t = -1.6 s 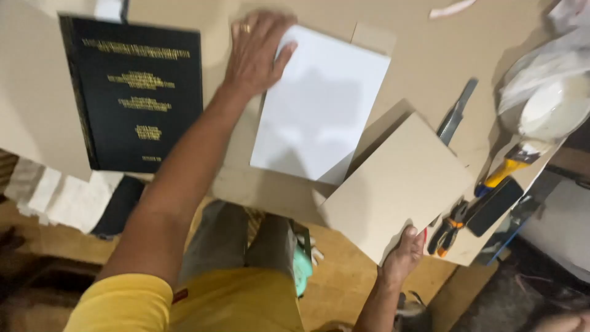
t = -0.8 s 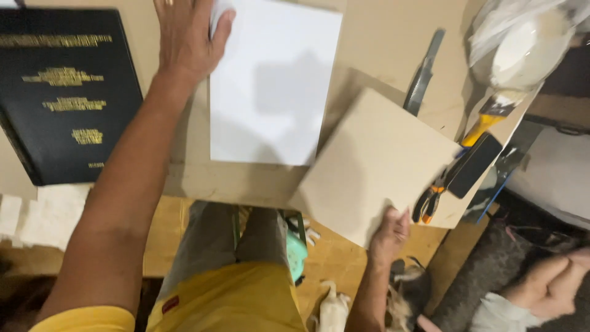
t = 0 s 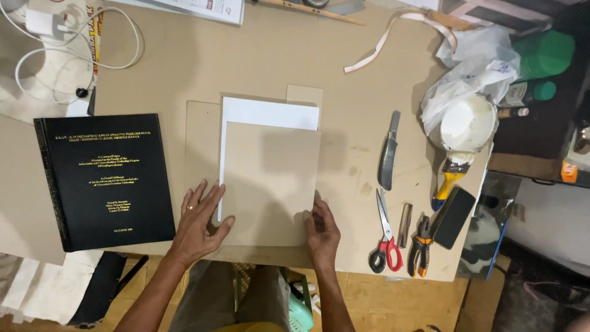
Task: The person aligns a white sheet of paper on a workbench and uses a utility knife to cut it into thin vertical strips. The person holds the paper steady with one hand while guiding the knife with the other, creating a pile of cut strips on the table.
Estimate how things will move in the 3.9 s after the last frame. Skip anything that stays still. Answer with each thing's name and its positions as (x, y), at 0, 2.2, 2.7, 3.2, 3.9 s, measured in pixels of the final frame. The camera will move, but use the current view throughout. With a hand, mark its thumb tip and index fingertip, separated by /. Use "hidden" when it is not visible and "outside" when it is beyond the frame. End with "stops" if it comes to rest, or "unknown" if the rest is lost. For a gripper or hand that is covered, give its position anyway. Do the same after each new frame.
beige cardboard sheet: (269, 184) (419, 216) (379, 217) (260, 154) (268, 150)
left hand: (233, 221)/(226, 186) (235, 222)/(231, 189) (229, 214)/(229, 189) (214, 186)/(206, 162) (231, 175)/(218, 149)
right hand: (306, 216)/(318, 200) (440, 274)/(453, 268) (405, 271)/(414, 264) (313, 193)/(322, 184) (302, 219)/(310, 209)

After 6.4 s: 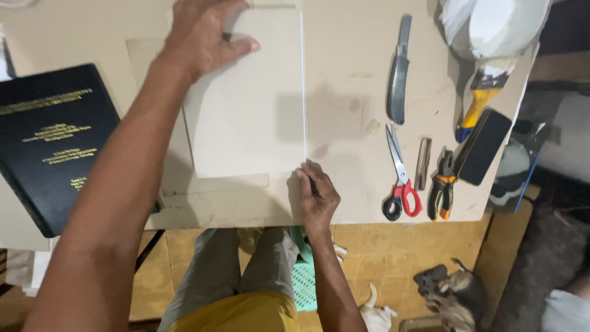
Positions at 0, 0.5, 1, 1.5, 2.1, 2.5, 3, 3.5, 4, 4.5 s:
beige cardboard sheet: (245, 90) (213, 84) (251, 132) (233, 135) (250, 186) (231, 90) (242, 90) (244, 89) (244, 94) (244, 96)
left hand: (254, 46)/(249, 15) (123, 53)/(112, 47) (183, 187)/(176, 185) (192, 173)/(159, 131) (198, 203)/(175, 162) (197, 118)/(164, 89) (206, 121)/(179, 92) (208, 121)/(181, 94) stops
right hand: (299, 175)/(303, 166) (317, 211)/(320, 177) (294, 181)/(307, 154) (303, 190)/(314, 163) (325, 152)/(351, 124) (317, 169)/(324, 150) (296, 170)/(306, 154) (300, 168)/(305, 157) (301, 172)/(304, 163) (301, 172)/(305, 162)

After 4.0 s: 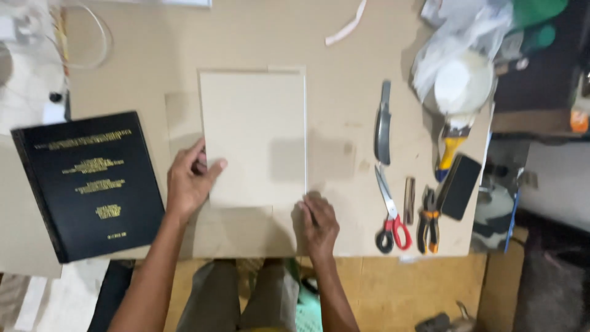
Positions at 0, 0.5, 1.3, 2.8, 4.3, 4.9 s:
gray and black utility knife: (383, 124) (383, 124) (383, 124) (383, 124) (387, 111) (366, 194)
left hand: (222, 164)/(200, 141) (224, 165)/(203, 141) (223, 161)/(202, 139) (225, 164)/(204, 140) (304, 178)/(300, 105) (302, 189)/(300, 105)
right hand: (301, 207)/(304, 199) (301, 207)/(305, 198) (306, 204)/(308, 198) (281, 160)/(291, 140) (376, 132)/(392, 113) (369, 208)/(371, 193)

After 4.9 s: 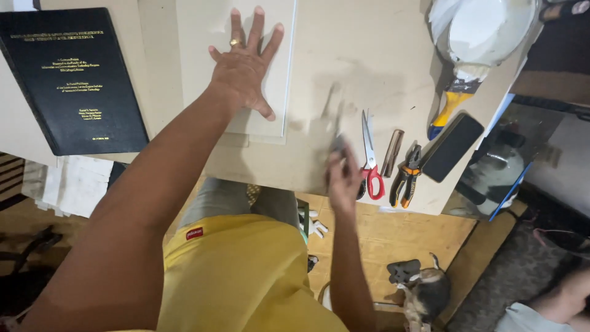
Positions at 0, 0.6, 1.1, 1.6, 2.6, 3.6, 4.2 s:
gray and black utility knife: (338, 140) (317, 121) (297, 22) (291, 19) (292, 23) (289, 22) (301, 46)
left hand: (270, 124)/(280, 28) (264, 116)/(279, 32) (260, 106)/(281, 19) (257, 102)/(281, 18) (261, 104)/(285, 20) stops
right hand: (339, 155)/(347, 140) (312, 135)/(319, 124) (295, 48)/(316, 26) (292, 48)/(310, 25) (292, 50)/(310, 25) (292, 55)/(305, 26) (299, 70)/(319, 47)

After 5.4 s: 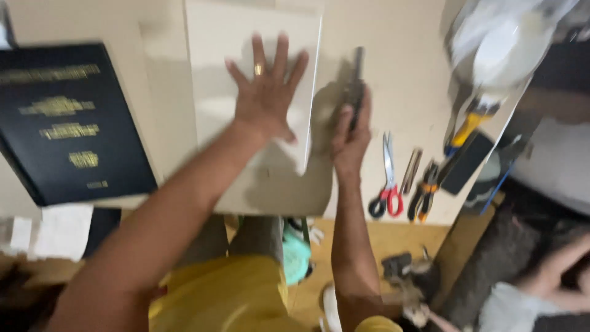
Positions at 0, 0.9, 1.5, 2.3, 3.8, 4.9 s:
gray and black utility knife: (356, 88) (335, 176) (325, 60) (324, 54) (304, 194) (322, 60)
left hand: (292, 144)/(305, 53) (290, 156)/(302, 54) (280, 147)/(304, 55) (281, 146)/(302, 54) (291, 153)/(301, 50) (286, 146)/(302, 50)
right hand: (347, 108)/(364, 85) (328, 189)/(343, 171) (316, 82)/(337, 54) (318, 76)/(333, 44) (299, 215)/(311, 191) (316, 83)/(333, 52)

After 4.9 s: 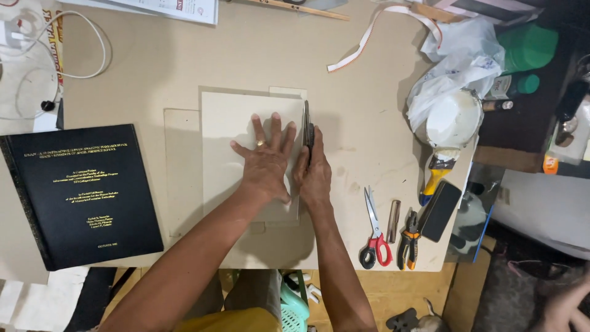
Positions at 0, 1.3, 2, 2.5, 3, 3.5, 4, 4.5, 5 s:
gray and black utility knife: (308, 133) (306, 160) (300, 233) (319, 230) (308, 132) (308, 131) (309, 128) (306, 158) (302, 210)
right hand: (304, 150)/(316, 127) (305, 178)/(314, 154) (299, 251)/(308, 229) (313, 248)/(326, 225) (304, 149)/(317, 128) (305, 148)/(317, 127) (305, 146)/(315, 123) (304, 177)/(313, 153) (301, 229)/(311, 205)

